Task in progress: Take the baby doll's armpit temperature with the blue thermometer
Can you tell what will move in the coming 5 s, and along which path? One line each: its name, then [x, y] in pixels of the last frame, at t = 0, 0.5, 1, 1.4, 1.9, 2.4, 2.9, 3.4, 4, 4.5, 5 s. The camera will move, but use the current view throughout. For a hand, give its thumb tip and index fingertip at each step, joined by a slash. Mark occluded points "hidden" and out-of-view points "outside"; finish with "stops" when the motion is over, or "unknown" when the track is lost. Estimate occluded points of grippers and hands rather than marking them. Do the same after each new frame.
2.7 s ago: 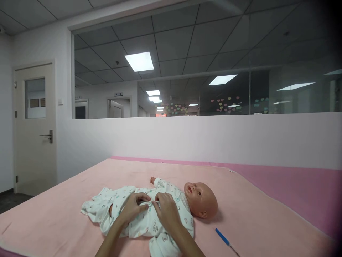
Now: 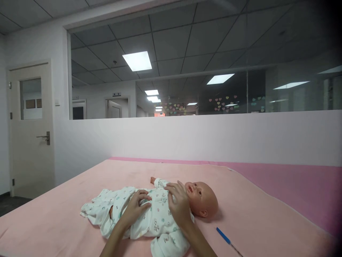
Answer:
blue thermometer: [228, 241] [228, 241] [183, 211] [168, 198] [181, 172] [217, 218] [230, 238] stops
left hand: [150, 203]/[151, 199] [144, 184]/[146, 183] [175, 213]/[177, 203] [169, 204]/[168, 197] [157, 192]/[160, 187] [161, 190]/[163, 191] [178, 198]/[179, 198] [174, 197]/[177, 198] [174, 195]/[177, 196] [171, 198]/[175, 197] [167, 190]/[168, 191]

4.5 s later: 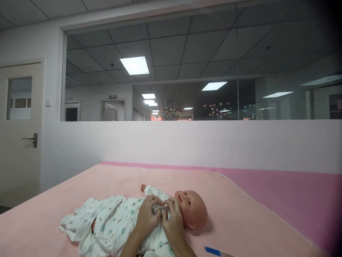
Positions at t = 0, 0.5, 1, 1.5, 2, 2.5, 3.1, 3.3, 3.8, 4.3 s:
left hand: [160, 207]/[164, 207] [156, 199]/[157, 200] [151, 211]/[153, 211] [151, 207]/[152, 209] [153, 213]/[157, 213] [146, 213]/[151, 209] [134, 214]/[137, 213] [134, 214]/[137, 213] [136, 219]/[138, 216] [137, 214]/[142, 210]
right hand: [168, 208]/[162, 205] [168, 206]/[162, 201] [166, 211]/[159, 206] [160, 212]/[155, 214] [161, 211]/[157, 213] [162, 211]/[159, 214] stops

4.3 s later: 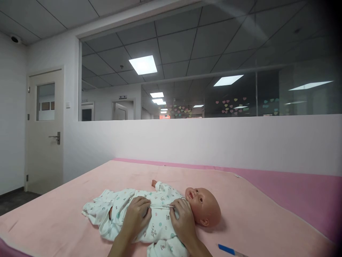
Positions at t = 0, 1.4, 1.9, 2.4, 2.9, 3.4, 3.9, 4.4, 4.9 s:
left hand: [149, 208]/[153, 205] [139, 203]/[145, 195] [176, 204]/[176, 198] [164, 190]/[166, 188] [164, 189]/[165, 191] [168, 188]/[173, 184] [165, 188]/[168, 187] [167, 198]/[166, 188] [167, 199]/[166, 189]
right hand: [174, 207]/[171, 210] [197, 215]/[195, 203] unknown

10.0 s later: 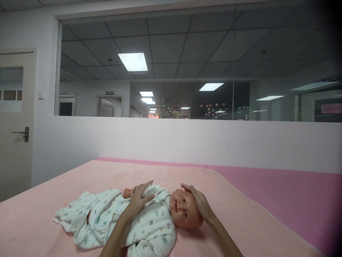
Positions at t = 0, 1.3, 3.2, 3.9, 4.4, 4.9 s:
left hand: [153, 196]/[153, 184] [151, 189]/[153, 196] [160, 203]/[164, 199] [158, 201]/[160, 192] [157, 200]/[160, 192] [156, 198]/[160, 193]
right hand: [191, 185]/[182, 186] [164, 197]/[159, 200] [184, 216]/[178, 211] [165, 201]/[158, 193] [163, 202]/[157, 196] [164, 199]/[162, 200]

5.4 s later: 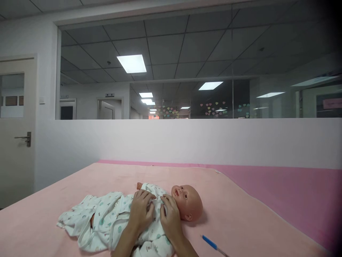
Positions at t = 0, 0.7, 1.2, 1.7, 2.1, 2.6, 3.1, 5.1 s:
blue thermometer: [215, 246] [215, 246] [215, 246] [215, 246] [215, 246] [215, 246] [215, 246] [148, 219]
left hand: [151, 203]/[157, 201] [148, 206]/[154, 202] [147, 205]/[151, 202] [144, 216]/[145, 206] [136, 211]/[138, 206] [135, 211]/[139, 208] [132, 213]/[135, 211] [144, 215]/[144, 219]
right hand: [164, 204]/[159, 197] [157, 202]/[156, 206] [157, 202]/[157, 206] [158, 202]/[157, 206] [143, 205]/[140, 204] [141, 207]/[141, 209] [142, 206]/[142, 210] [152, 216]/[151, 222]

